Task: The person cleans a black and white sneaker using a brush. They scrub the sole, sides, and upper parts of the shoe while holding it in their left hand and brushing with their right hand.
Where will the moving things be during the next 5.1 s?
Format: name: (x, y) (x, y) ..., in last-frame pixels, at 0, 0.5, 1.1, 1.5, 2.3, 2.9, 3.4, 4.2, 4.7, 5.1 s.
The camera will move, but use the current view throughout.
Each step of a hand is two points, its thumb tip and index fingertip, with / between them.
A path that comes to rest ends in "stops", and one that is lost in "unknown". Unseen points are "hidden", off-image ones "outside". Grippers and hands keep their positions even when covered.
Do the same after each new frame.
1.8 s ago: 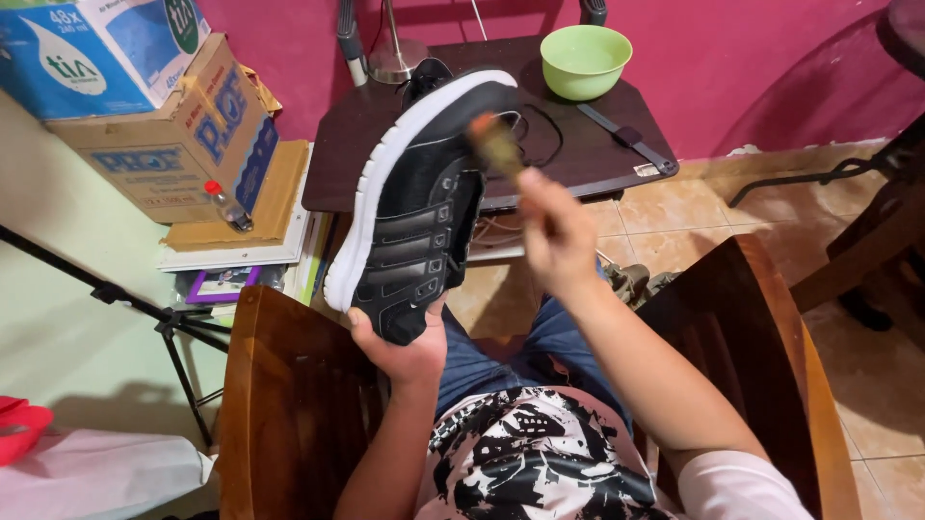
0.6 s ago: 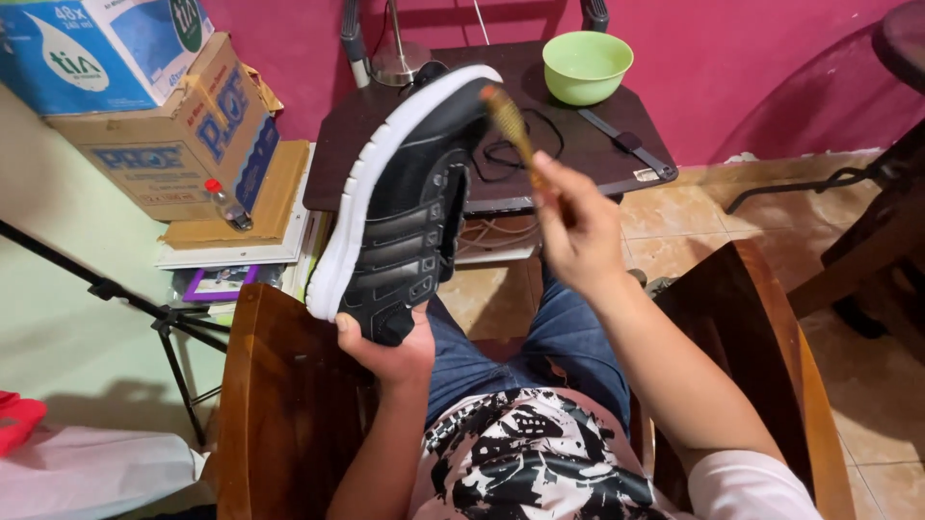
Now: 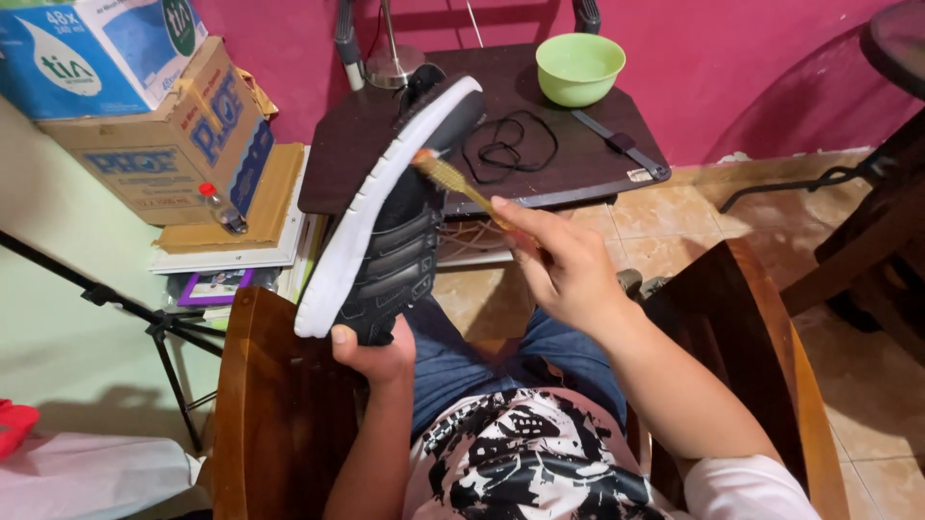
black sneaker with white sole, unlaced: (386, 214) (390, 213) (412, 212) (379, 214) (437, 246) (424, 230) (424, 226) (426, 230) (440, 220) (449, 210)
yellow toothbrush: (474, 196) (523, 145) (528, 154) (554, 122) (474, 178) (502, 195) (432, 272) (467, 220) (571, 149) (506, 189)
left hand: (326, 323)/(327, 264) (324, 322)/(330, 267) (342, 309)/(360, 263) (339, 318)/(300, 289) (369, 347)/(341, 344) (363, 321)/(353, 267) (441, 314)/(357, 266) (433, 304)/(360, 256) (371, 292)/(383, 269) (370, 295)/(402, 262)
right hand: (510, 237)/(496, 211) (541, 194)/(535, 156) (532, 205)/(537, 168) (580, 176)/(570, 137) (538, 220)/(492, 190) (549, 244)/(514, 219) (479, 294)/(449, 280) (498, 255)/(476, 229) (582, 194)/(585, 158) (525, 219)/(516, 196)

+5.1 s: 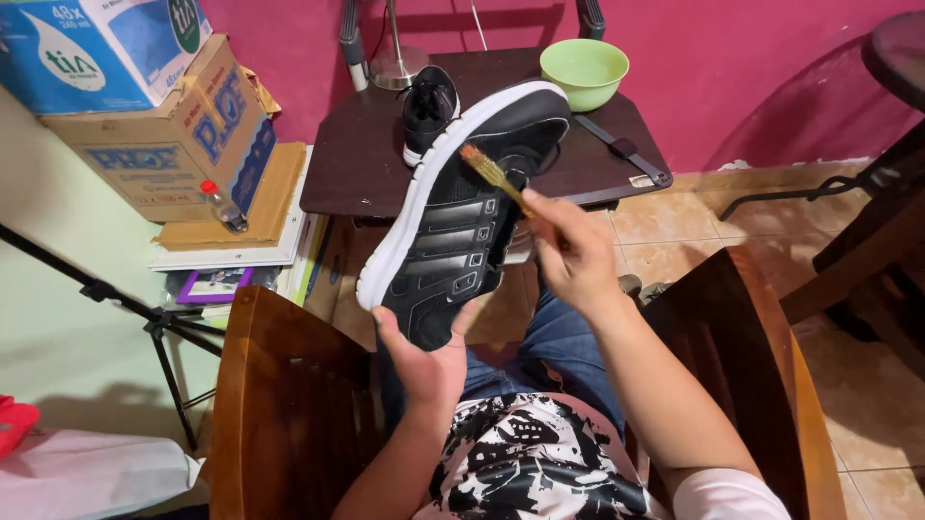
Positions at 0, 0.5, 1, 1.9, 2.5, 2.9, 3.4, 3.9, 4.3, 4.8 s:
black sneaker with white sole, unlaced: (454, 211) (447, 203) (434, 203) (450, 223) (446, 254) (448, 250) (446, 247) (441, 242) stops
yellow toothbrush: (512, 191) (525, 179) (504, 194) (514, 204) (511, 219) (484, 242) (477, 255) (486, 243) (480, 252) (495, 245)
left hand: (373, 295)/(406, 262) (367, 306)/(399, 273) (360, 316)/(381, 278) (389, 279)/(409, 263) (398, 291)/(409, 282) (404, 287)/(406, 278) (401, 282)/(408, 278) (389, 276)/(408, 274) (392, 277)/(408, 274) (383, 276)/(407, 276)
right hand: (530, 221)/(521, 198) (538, 210)/(538, 185) (527, 223)/(520, 199) (532, 239)/(515, 217) (520, 249)/(516, 226) (501, 265)/(488, 246) (495, 274)/(486, 259) (501, 261)/(490, 245) (499, 274)/(487, 257) (511, 269)/(502, 251)

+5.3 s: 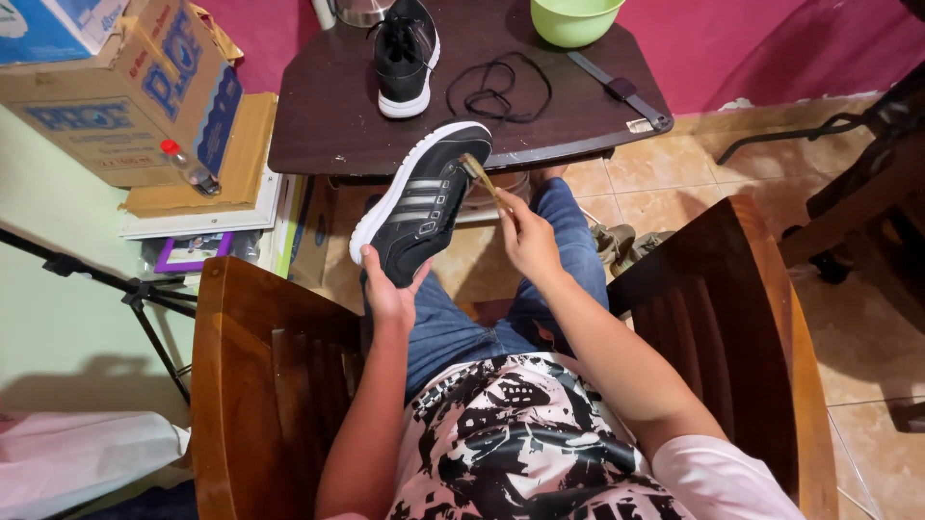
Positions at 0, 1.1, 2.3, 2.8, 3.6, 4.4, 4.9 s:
black sneaker with white sole, unlaced: (419, 199) (421, 199) (434, 210) (449, 215) (465, 216) (464, 219) (449, 209)
yellow toothbrush: (488, 185) (493, 181) (518, 159) (529, 186) (465, 237) (493, 220) (525, 193)
left hand: (363, 239)/(390, 243) (365, 241)/(393, 244) (393, 240)/(377, 237) (443, 267)/(382, 229) (456, 278)/(404, 223) (455, 276)/(401, 221) (442, 253)/(382, 222)
right hand: (501, 214)/(494, 191) (504, 212)/(498, 188) (527, 192)/(525, 166) (556, 215)/(541, 196) (495, 266)/(478, 246) (526, 248)/(506, 225) (539, 227)/(529, 199)

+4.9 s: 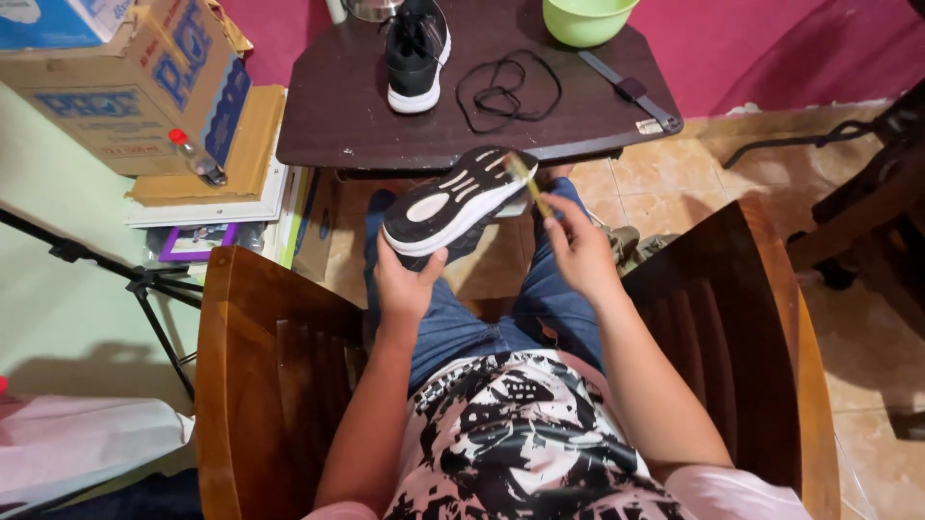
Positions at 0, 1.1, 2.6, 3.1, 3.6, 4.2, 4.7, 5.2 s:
black sneaker with white sole, unlaced: (457, 204) (437, 192) stops
yellow toothbrush: (533, 189) (497, 205) (485, 198) (491, 199) (478, 184) (478, 199) (475, 205) (486, 202)
left hand: (448, 247)/(389, 215) (383, 228)/(399, 234) (382, 229)/(404, 234) (381, 231)/(403, 236) (390, 229)/(402, 236) (399, 229)/(396, 235) (403, 229)/(389, 231) (392, 230)/(397, 235)
right hand: (547, 224)/(537, 195) (509, 235)/(501, 211) (506, 232)/(494, 207) (506, 229)/(498, 206) (503, 222)/(490, 193) (502, 233)/(484, 207) (506, 235)/(489, 212) (505, 233)/(492, 210)

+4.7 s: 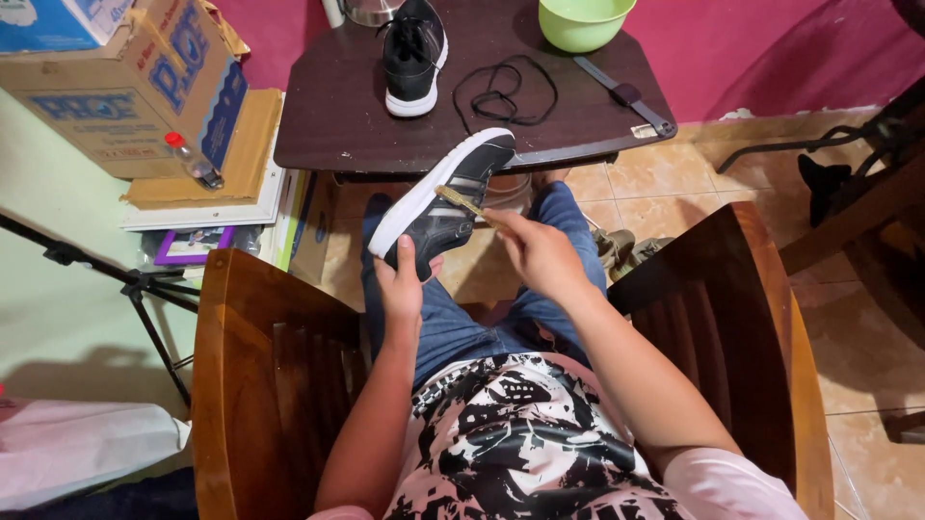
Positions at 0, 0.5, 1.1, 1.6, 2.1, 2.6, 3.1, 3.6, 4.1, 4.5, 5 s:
yellow toothbrush: (473, 208) (484, 206) (477, 223) (475, 229) (466, 236) (462, 237) (465, 234) (477, 224) (473, 223) (478, 222) (468, 233)
left hand: (401, 232)/(387, 234) (390, 233)/(395, 238) (382, 233)/(398, 243) (381, 231)/(396, 241) (382, 233)/(396, 242) (385, 232)/(400, 242) (388, 232)/(400, 243) (396, 235)/(401, 242) (408, 234)/(390, 238) stops
right hand: (504, 238)/(486, 215) (502, 236)/(490, 213) (497, 247)/(486, 227) (498, 253)/(485, 236) (490, 256)/(476, 241) (486, 257)/(472, 242) (486, 257)/(472, 239) (490, 247)/(475, 227) (494, 249)/(478, 227) (499, 242)/(485, 226) (494, 252)/(478, 235)

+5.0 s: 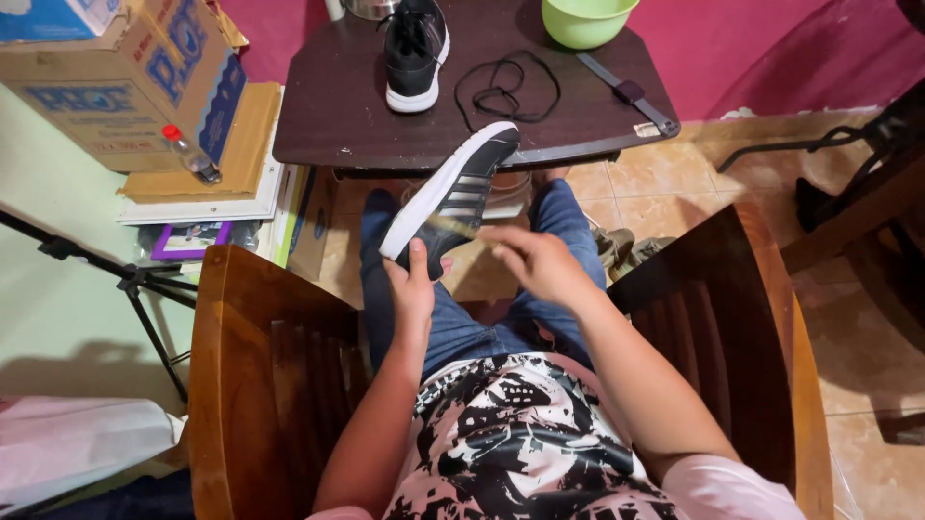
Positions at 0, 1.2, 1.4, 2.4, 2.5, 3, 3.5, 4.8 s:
yellow toothbrush: (470, 231) (482, 224) (473, 238) (478, 246) (485, 220) (492, 218) (486, 224) (487, 225)
left hand: (414, 236)/(390, 241) (417, 235)/(393, 240) (410, 236)/(393, 242) (392, 230)/(409, 237) (392, 229)/(410, 236) (406, 232)/(405, 237) (427, 225)/(400, 235) (426, 239)/(404, 242)
right hand: (496, 250)/(479, 233) (502, 250)/(488, 231) (502, 259)/(487, 241) (499, 264)/(486, 246) (504, 243)/(491, 222) (515, 249)/(503, 226) (519, 253)/(502, 233) (503, 253)/(490, 235)

